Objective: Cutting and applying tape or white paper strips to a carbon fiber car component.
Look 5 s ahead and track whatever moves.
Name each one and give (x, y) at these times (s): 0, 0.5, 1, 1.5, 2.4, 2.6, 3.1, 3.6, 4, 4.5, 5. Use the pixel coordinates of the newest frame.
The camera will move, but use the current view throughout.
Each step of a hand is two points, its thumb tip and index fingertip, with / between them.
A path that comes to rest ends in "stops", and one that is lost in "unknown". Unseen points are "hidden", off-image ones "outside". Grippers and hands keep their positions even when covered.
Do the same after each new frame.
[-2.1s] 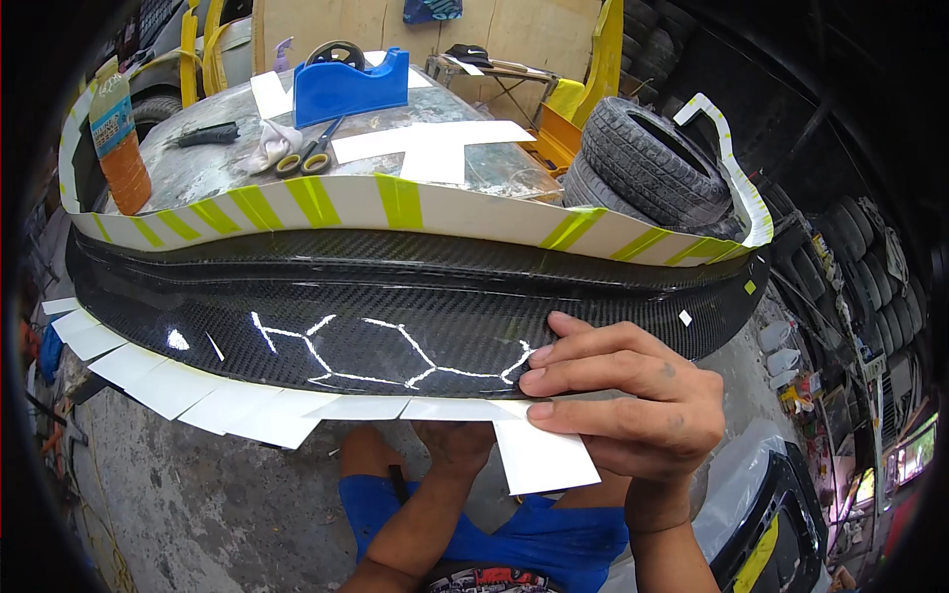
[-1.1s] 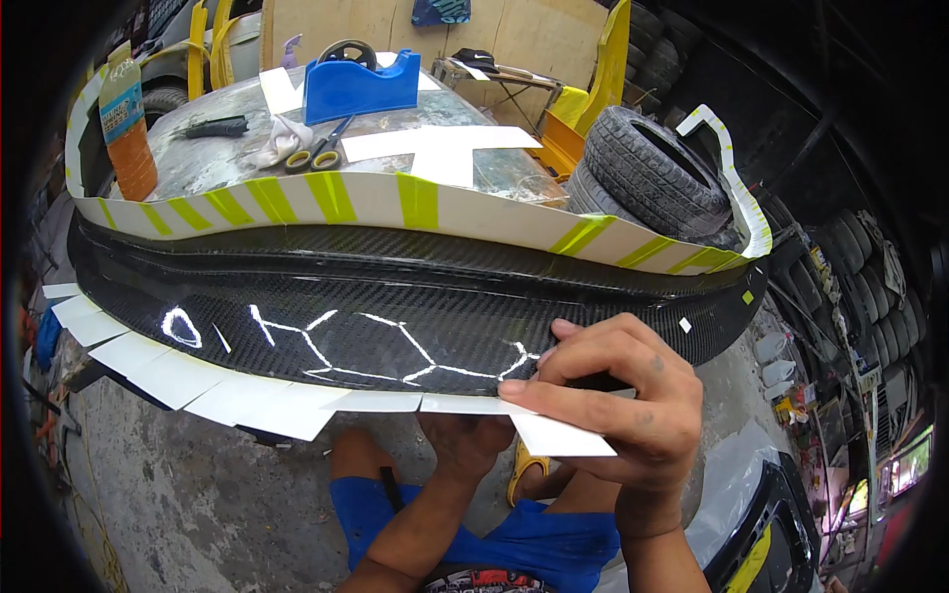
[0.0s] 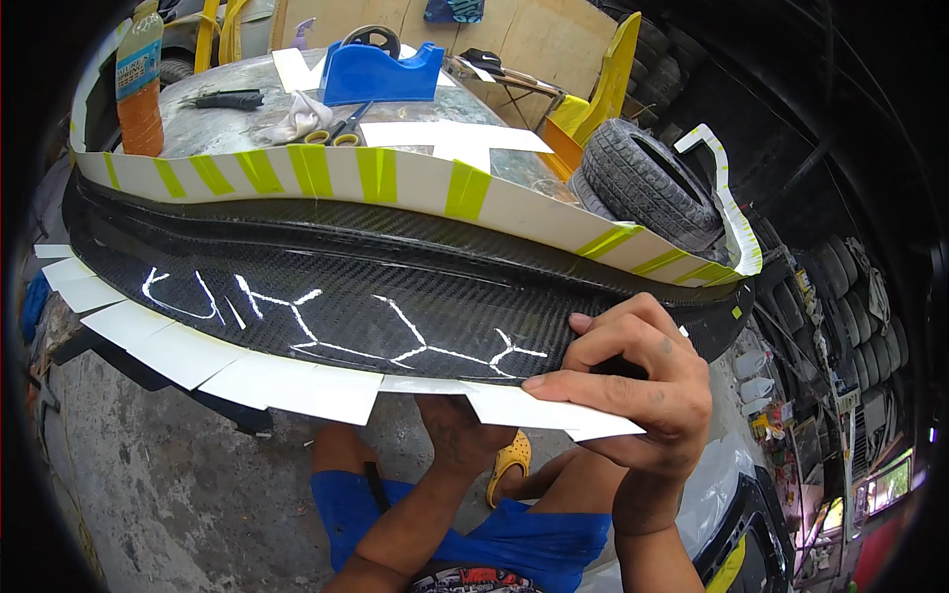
small white paper piece: (596, 425) (585, 407) (591, 427) (562, 430) (553, 449) (550, 443) (558, 442) (559, 442) (559, 442) (561, 437) (565, 436)
left hand: (520, 398)/(496, 365) (515, 377)/(466, 350) (523, 381)/(486, 352) (487, 393)/(472, 374) (498, 423)/(462, 389) (493, 429)/(461, 396) (502, 426)/(474, 392) (512, 412)/(486, 380) (518, 403)/(494, 371) (523, 386)/(499, 355) (538, 384)/(499, 348)
right hand: (556, 443)/(532, 376) (558, 428)/(538, 374) (554, 431)/(534, 380) (570, 427)/(582, 399) (571, 451)/(574, 425) (574, 441)/(574, 420) (573, 439)/(576, 413) (574, 440)/(580, 409) stops

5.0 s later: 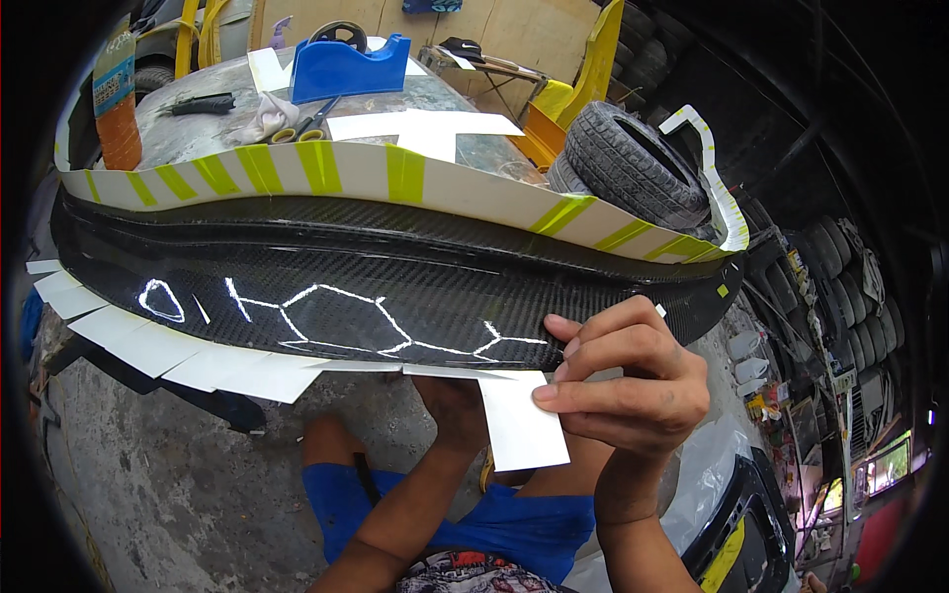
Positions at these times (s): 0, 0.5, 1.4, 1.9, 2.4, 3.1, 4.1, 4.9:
small white paper piece: (522, 421) (523, 421) (524, 422) (520, 422) (521, 384) (494, 369) (483, 413) (477, 425)
left hand: (514, 368)/(472, 333) (522, 380)/(473, 337) (520, 383)/(498, 352) (511, 388)/(487, 355) (501, 378)/(463, 337) (509, 367)/(474, 321) (468, 385)/(436, 348) (475, 388)/(449, 355)
right hand: (538, 425)/(539, 393) (541, 426)/(542, 392) (541, 414)/(548, 385) (539, 413)/(545, 384) (557, 394)/(558, 357) (599, 371)/(547, 358) (558, 392)/(543, 372) (559, 388)/(548, 365)

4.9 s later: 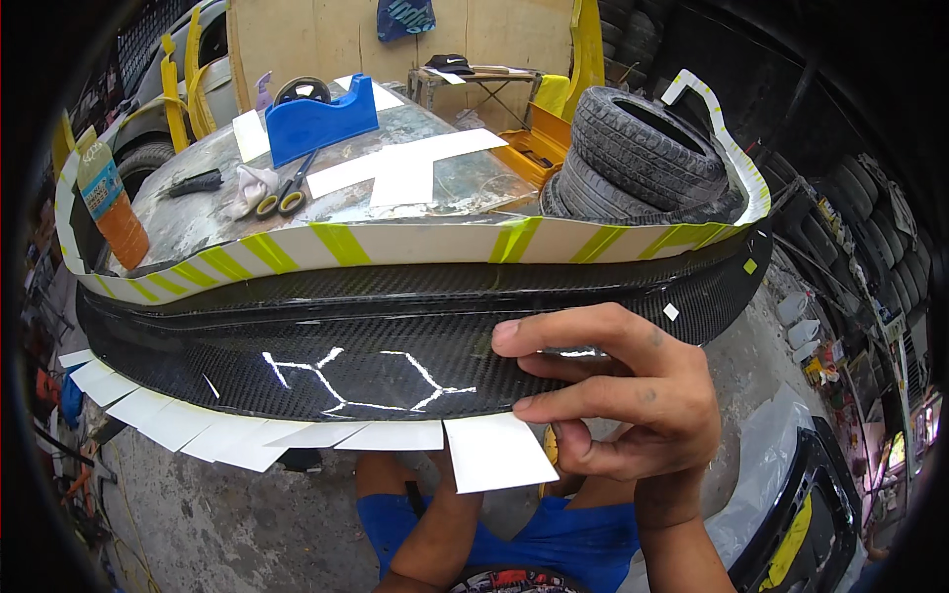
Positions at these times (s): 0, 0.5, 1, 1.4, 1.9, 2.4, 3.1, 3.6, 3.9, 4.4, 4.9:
small white paper piece: (498, 452) (498, 462) (527, 425) (539, 442) (536, 446) (538, 453) (540, 431) (543, 427) (542, 422) (549, 416) (553, 418)
left hand: (505, 410)/(478, 379) (518, 425)/(480, 388) (506, 388)/(473, 347) (518, 403)/(486, 362) (528, 404)/(510, 379) (510, 407)/(478, 375) (487, 399)/(454, 352) (505, 394)/(467, 350) (492, 394)/(473, 364) (500, 391)/(460, 350) (505, 389)/(447, 362)
right hand: (554, 419)/(529, 402) (551, 431)/(533, 409) (527, 425)/(497, 400) (528, 441)/(495, 407) (519, 441)/(506, 406) (519, 442)/(511, 410) (506, 440)/(465, 407) (508, 447)/(466, 405) (502, 451)/(462, 400) (507, 444)/(463, 403) (502, 439)/(459, 402)

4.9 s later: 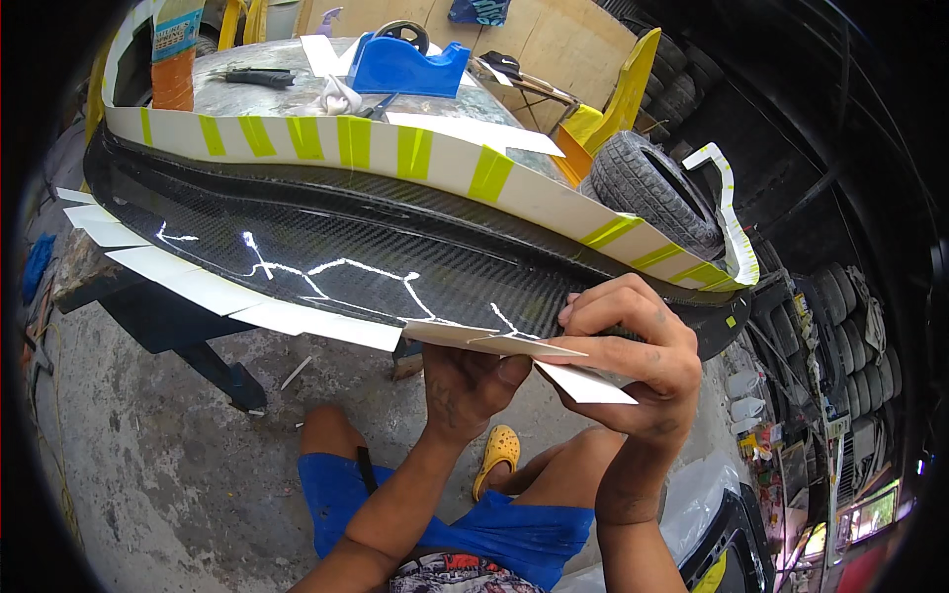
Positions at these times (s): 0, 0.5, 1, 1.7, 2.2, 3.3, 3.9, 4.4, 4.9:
small white paper piece: (584, 385) (597, 382) (594, 382) (593, 375) (594, 366) (564, 349) (570, 349) (552, 338) (501, 351)
left hand: (530, 359)/(483, 322) (525, 357)/(530, 332) (534, 365)/(513, 336) (519, 349)/(515, 331) (514, 350)/(499, 321) (465, 336)/(458, 293) (458, 351)/(449, 290) (495, 496)/(485, 452) (520, 378)/(578, 351)
right hand: (544, 394)/(538, 345) (554, 390)/(526, 339) (555, 394)/(526, 344) (560, 393)/(526, 342) (563, 383)/(528, 342) (520, 395)/(487, 336) (563, 394)/(553, 340) (536, 434)/(539, 400) (516, 361)/(513, 311)

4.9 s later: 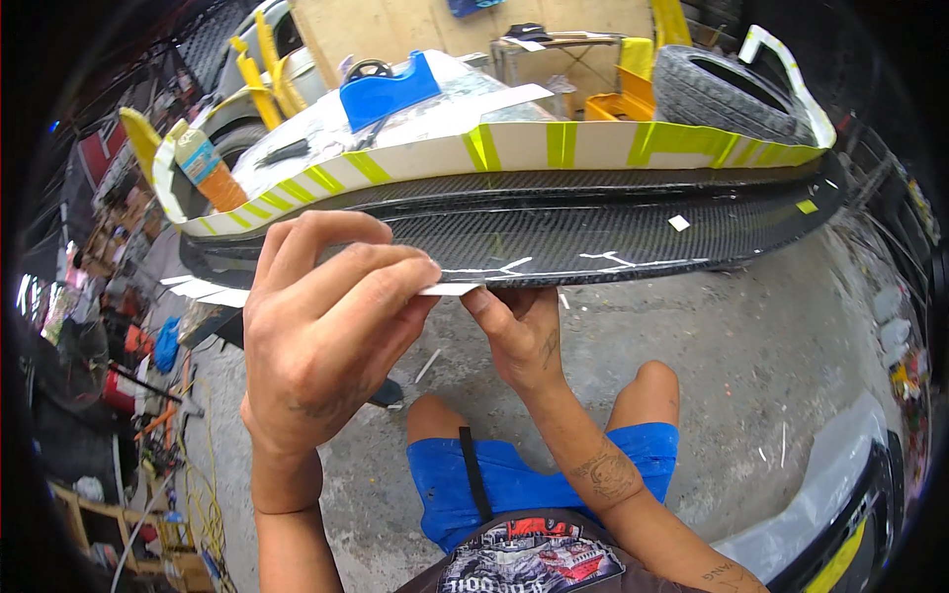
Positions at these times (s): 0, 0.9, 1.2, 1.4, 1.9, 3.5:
small white paper piece: (449, 289) (432, 327) (431, 331) (439, 327) (420, 326) (473, 410)
left hand: (415, 303)/(423, 267) (439, 322)/(442, 286) (444, 322)/(443, 285) (447, 323)/(445, 285) (419, 334)/(416, 251) (475, 174)/(427, 172)
right hand: (467, 295)/(471, 253) (435, 339)/(452, 274) (431, 344)/(426, 310) (431, 336)/(424, 299) (402, 340)/(391, 286) (607, 581)/(612, 543)

